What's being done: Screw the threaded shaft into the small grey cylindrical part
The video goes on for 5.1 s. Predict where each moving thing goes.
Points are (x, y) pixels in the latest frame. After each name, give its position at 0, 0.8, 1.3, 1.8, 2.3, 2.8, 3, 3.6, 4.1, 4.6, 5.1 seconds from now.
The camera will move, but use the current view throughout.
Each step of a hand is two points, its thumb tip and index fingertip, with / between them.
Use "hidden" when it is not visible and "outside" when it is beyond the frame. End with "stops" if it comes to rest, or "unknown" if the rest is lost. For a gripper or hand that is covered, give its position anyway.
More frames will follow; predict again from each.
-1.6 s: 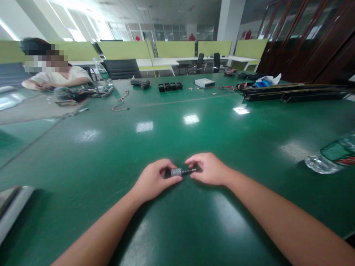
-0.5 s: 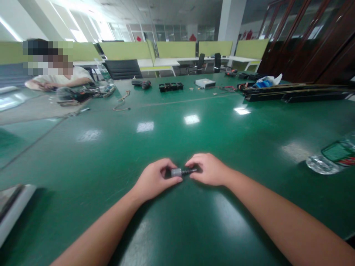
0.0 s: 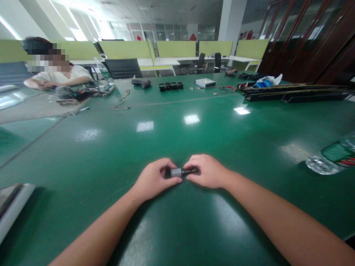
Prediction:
black threaded, spring-like shaft piece: (187, 171) (187, 172) (187, 172) (187, 172) (188, 172) (189, 172) (190, 171) (195, 170) (201, 168) (202, 167) (187, 171)
right hand: (188, 177)/(183, 172) (186, 176)/(183, 174) (187, 176)/(184, 173) (187, 176)/(185, 174) (190, 176)/(187, 174) (193, 175)/(192, 173) (194, 174)/(191, 172) (198, 173)/(195, 171) (202, 171)/(198, 170) (202, 171)/(200, 169) (191, 174)/(183, 164)

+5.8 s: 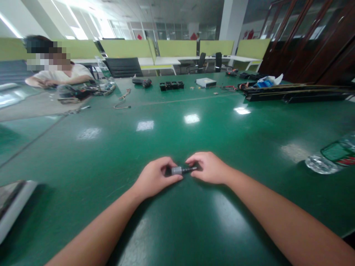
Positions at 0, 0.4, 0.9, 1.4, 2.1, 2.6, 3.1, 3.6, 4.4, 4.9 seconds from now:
black threaded, spring-like shaft piece: (188, 169) (188, 169) (188, 170) (188, 170) (188, 170) (188, 170) (189, 170) (189, 170) (197, 168) (203, 163)
right hand: (193, 173)/(186, 165) (191, 174)/(186, 168) (189, 175)/(185, 170) (187, 175)/(184, 171) (186, 174)/(184, 172) (188, 174)/(186, 172) (190, 174)/(187, 172) (192, 174)/(191, 171) (197, 172)/(196, 169) (202, 168)/(202, 167)

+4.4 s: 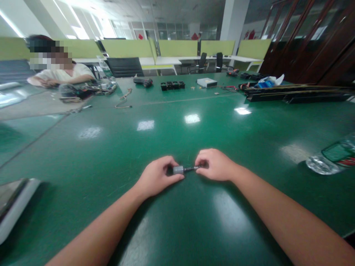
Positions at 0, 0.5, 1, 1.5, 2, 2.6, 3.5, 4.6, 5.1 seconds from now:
black threaded, spring-like shaft piece: (199, 167) (205, 163) (198, 166) (189, 168) stops
right hand: (198, 172)/(197, 169) (203, 168)/(203, 166) (197, 171)/(195, 169) (195, 172)/(187, 163) (194, 173)/(188, 164) (193, 174)/(188, 167) (191, 174)/(187, 169) stops

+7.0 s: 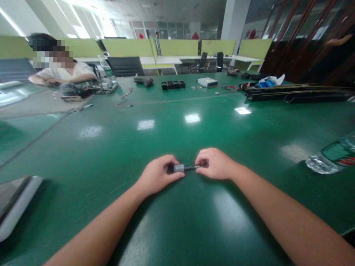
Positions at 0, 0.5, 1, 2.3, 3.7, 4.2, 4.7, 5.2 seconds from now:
black threaded, spring-like shaft piece: (198, 167) (204, 163) (200, 165) (189, 167) (189, 168) (189, 168) stops
right hand: (198, 170)/(198, 168) (203, 168)/(203, 166) (199, 168)/(199, 167) (190, 172)/(187, 168) (189, 172)/(187, 170) (189, 173)/(188, 170) (190, 172)/(190, 170) (193, 171)/(193, 169)

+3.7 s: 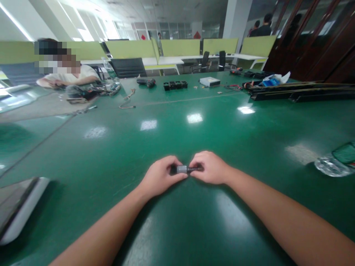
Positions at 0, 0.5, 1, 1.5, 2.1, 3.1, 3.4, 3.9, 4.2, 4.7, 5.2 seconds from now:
black threaded, spring-like shaft piece: (192, 169) (192, 169) (193, 169) (195, 169) (200, 168) (206, 167) (193, 168) stops
right hand: (192, 174)/(191, 172) (192, 175)/(191, 172) (193, 174)/(193, 172) (196, 173)/(196, 171) (201, 172)/(201, 170) (206, 170)/(206, 169) (198, 171)/(191, 160) (197, 173)/(190, 162) (197, 173)/(190, 165) (195, 174)/(191, 167) (193, 175)/(189, 171)

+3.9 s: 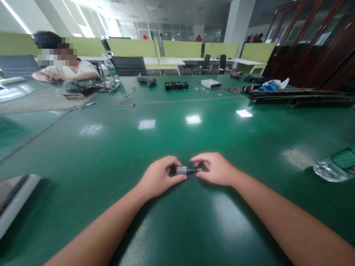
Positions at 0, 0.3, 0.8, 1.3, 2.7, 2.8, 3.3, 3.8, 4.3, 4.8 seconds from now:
black threaded, spring-like shaft piece: (192, 171) (192, 171) (192, 171) (192, 171) (193, 171) (193, 171) (194, 171) (196, 170) (200, 170) (204, 169)
right hand: (197, 174)/(190, 163) (197, 174)/(191, 167) (196, 175)/(191, 168) (193, 176)/(189, 172) (194, 176)/(191, 173) (194, 176)/(192, 173) (196, 175)/(195, 173) (198, 174)/(196, 173) (201, 174)/(199, 172) (204, 173)/(202, 172)

